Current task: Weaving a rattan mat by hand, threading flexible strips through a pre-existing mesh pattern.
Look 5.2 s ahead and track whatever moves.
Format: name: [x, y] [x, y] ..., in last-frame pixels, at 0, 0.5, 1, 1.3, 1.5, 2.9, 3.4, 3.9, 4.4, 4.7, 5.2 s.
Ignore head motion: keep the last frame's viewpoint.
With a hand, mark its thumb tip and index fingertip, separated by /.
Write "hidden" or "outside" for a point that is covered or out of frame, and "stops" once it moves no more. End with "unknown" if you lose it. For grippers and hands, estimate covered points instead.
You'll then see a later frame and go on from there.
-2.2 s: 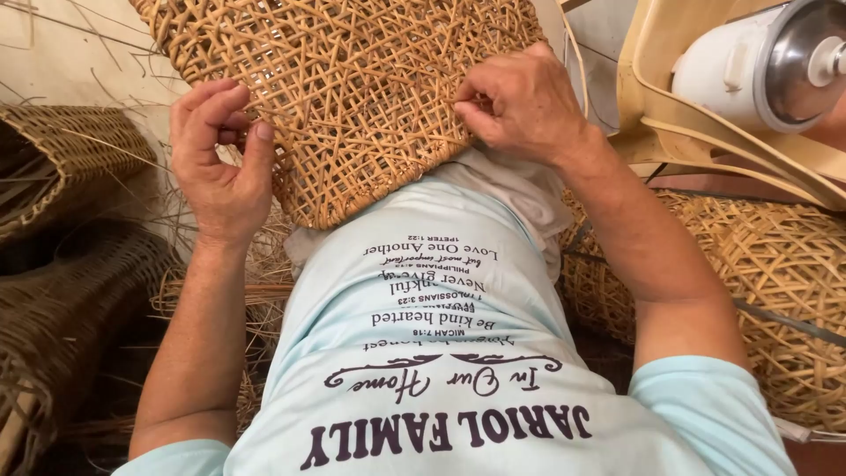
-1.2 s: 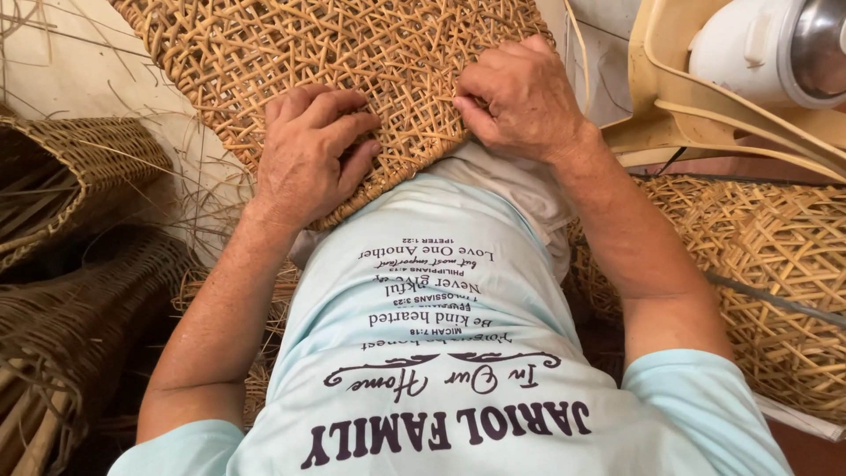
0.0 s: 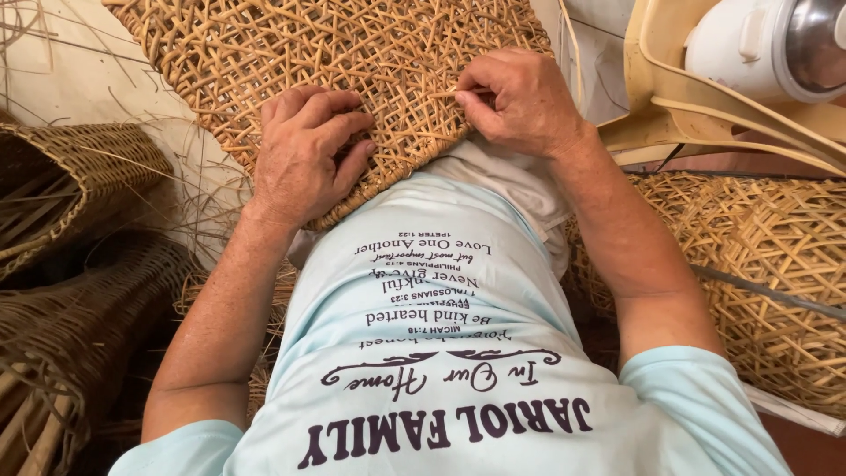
square woven rattan mat: [337, 63] [333, 63] [333, 62] [331, 51] [334, 47] stops
long thin rattan strip: [449, 93] [469, 85] [463, 85] [451, 91] [449, 89] [452, 83] [448, 90] [454, 91] [452, 91] [454, 89] [457, 88]
left hand: [371, 144]/[368, 121] [371, 145]/[369, 120] [374, 143]/[371, 120] [392, 128]/[395, 107] [398, 117]/[409, 98] [393, 120]/[397, 106] [398, 123]/[395, 109] stops

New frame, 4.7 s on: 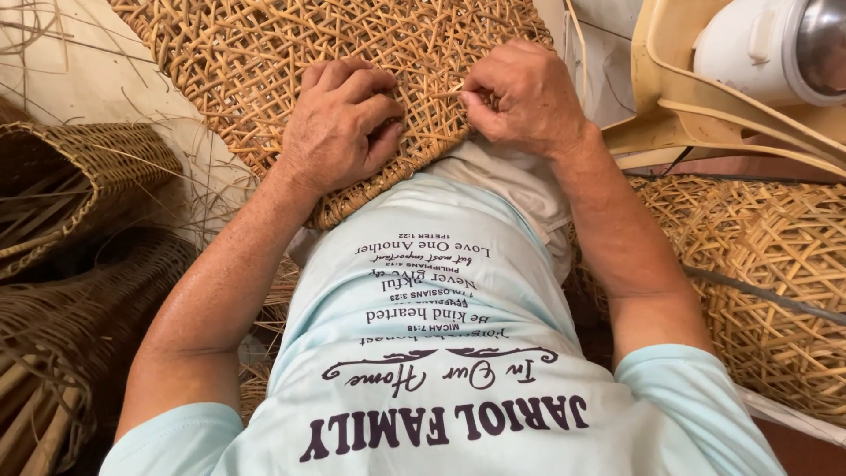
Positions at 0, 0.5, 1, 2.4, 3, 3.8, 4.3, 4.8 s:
long thin rattan strip: [455, 89] [458, 88] [481, 81] [485, 84] [495, 42] [503, 54] [513, 35] [500, 48]
left hand: [399, 124]/[395, 112] [400, 124]/[396, 110] [402, 123]/[396, 110] [402, 121]/[396, 106] [397, 146]/[402, 127] stops
right hand: [473, 91]/[478, 97] [469, 91]/[475, 95] [506, 64]/[508, 72] [497, 62]/[498, 64] [508, 62]/[518, 54] [510, 75]/[519, 63] [514, 58]/[522, 41] [505, 71]/[513, 52]

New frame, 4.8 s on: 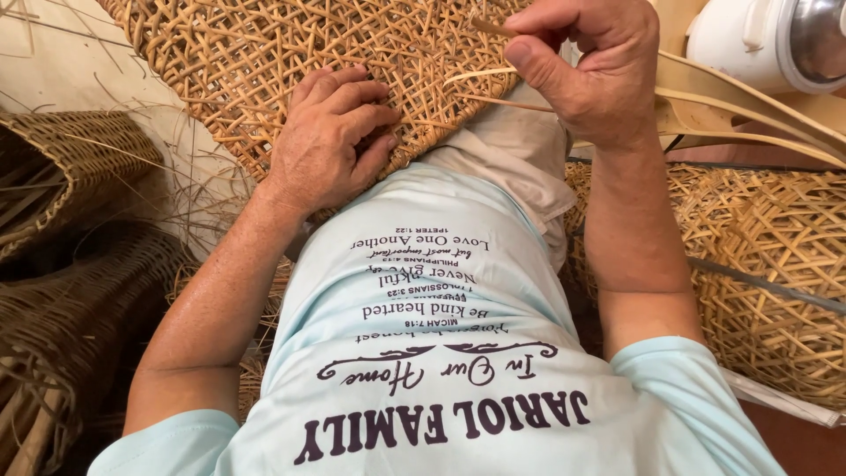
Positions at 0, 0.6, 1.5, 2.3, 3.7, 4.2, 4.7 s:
long thin rattan strip: [500, 29] [453, 77] [374, 78] [444, 97] [405, 65] [484, 67] [562, 69]
left hand: [394, 138]/[393, 117] [403, 139]/[412, 67] [395, 85]/[407, 72] [392, 88]/[405, 64] [413, 77]/[438, 45] outside [197, 18]/[200, 9]
right hand: [505, 54]/[513, 33] [472, 88]/[474, 66] [508, 121]/[510, 121] [489, 108]/[492, 108] [452, 70]/[505, 84] unknown

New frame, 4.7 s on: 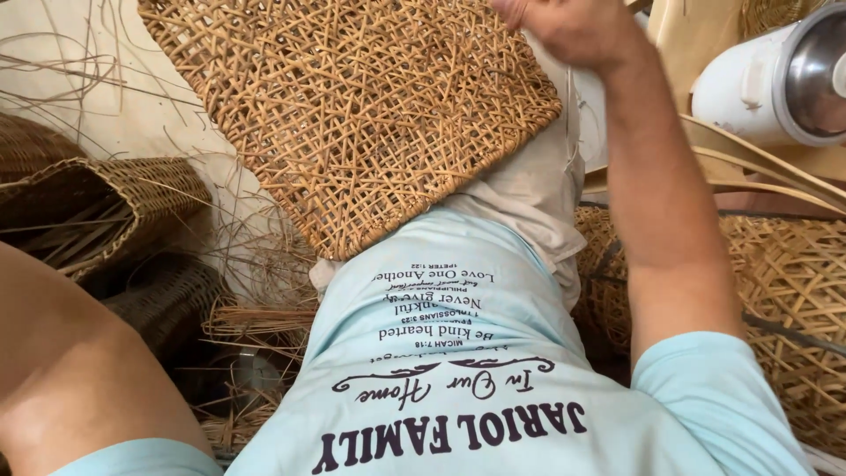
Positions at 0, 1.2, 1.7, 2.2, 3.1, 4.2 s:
long thin rattan strip: [571, 119] [391, 149] [313, 121] [319, 161] [302, 175] [283, 166]
left hand: [257, 69]/[260, 62] [340, 116]/[348, 112] [421, 212]/[412, 148] [413, 175]/[419, 163] [419, 194]/[430, 176] [411, 152]/[414, 142]
right hand: outside/[520, 25] [476, 187]/[457, 178] [459, 187]/[447, 176] [468, 188]/[455, 169] [456, 200]/[452, 196] [505, 190]/[516, 156]

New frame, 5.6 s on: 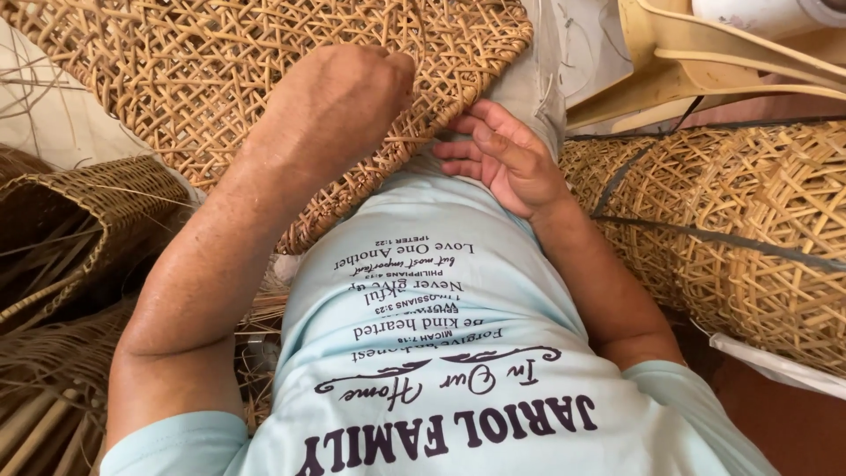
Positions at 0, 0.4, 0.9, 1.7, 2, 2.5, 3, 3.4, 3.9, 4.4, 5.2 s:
square woven rattan mat: [262, 59] [260, 58] [255, 51] [238, 43] [241, 41] [248, 34] [253, 38] [251, 27] [274, 35] [271, 35] [255, 27]
long thin rattan strip: [403, 26] [407, 22] [191, 112] [164, 190] [169, 179] [162, 189] [168, 125] [180, 82] [145, 64] [151, 64] [157, 66]
left hand: [409, 89]/[385, 85] [405, 90]/[390, 88] [373, 123]/[372, 114] [366, 139]/[364, 128] [367, 135]/[366, 124] [369, 141]/[363, 133] [369, 137]/[364, 127] [363, 131]/[357, 123] [372, 140]/[365, 131] [375, 133]/[369, 123] [362, 116]/[361, 105]
right hand: [484, 137]/[462, 110] [485, 133]/[465, 110] [449, 98]/[423, 85] [420, 91]/[399, 88] [411, 75]/[384, 82] [418, 74]/[386, 77] [419, 84]/[391, 73] [420, 95]/[401, 77] [417, 102]/[403, 82] [419, 97]/[399, 87] [437, 49]/[388, 62]

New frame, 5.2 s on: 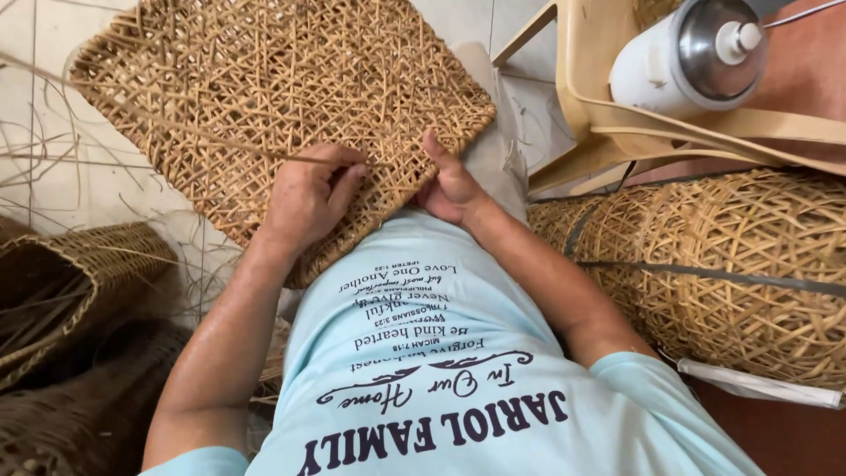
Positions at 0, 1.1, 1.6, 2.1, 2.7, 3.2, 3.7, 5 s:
square woven rattan mat: [284, 103] [275, 115] stops
long thin rattan strip: [198, 132] [211, 133] [212, 136] [212, 134] [221, 106] [219, 124] [212, 158] [207, 156]
left hand: [364, 172]/[363, 163] [361, 179]/[355, 172] [368, 184]/[365, 181] [370, 181]/[362, 185] [369, 183]/[358, 185] [372, 178]/[369, 170] stops
right hand: [426, 120]/[384, 130] [418, 131]/[383, 140] [424, 128]/[383, 124] [413, 139]/[384, 134] stops

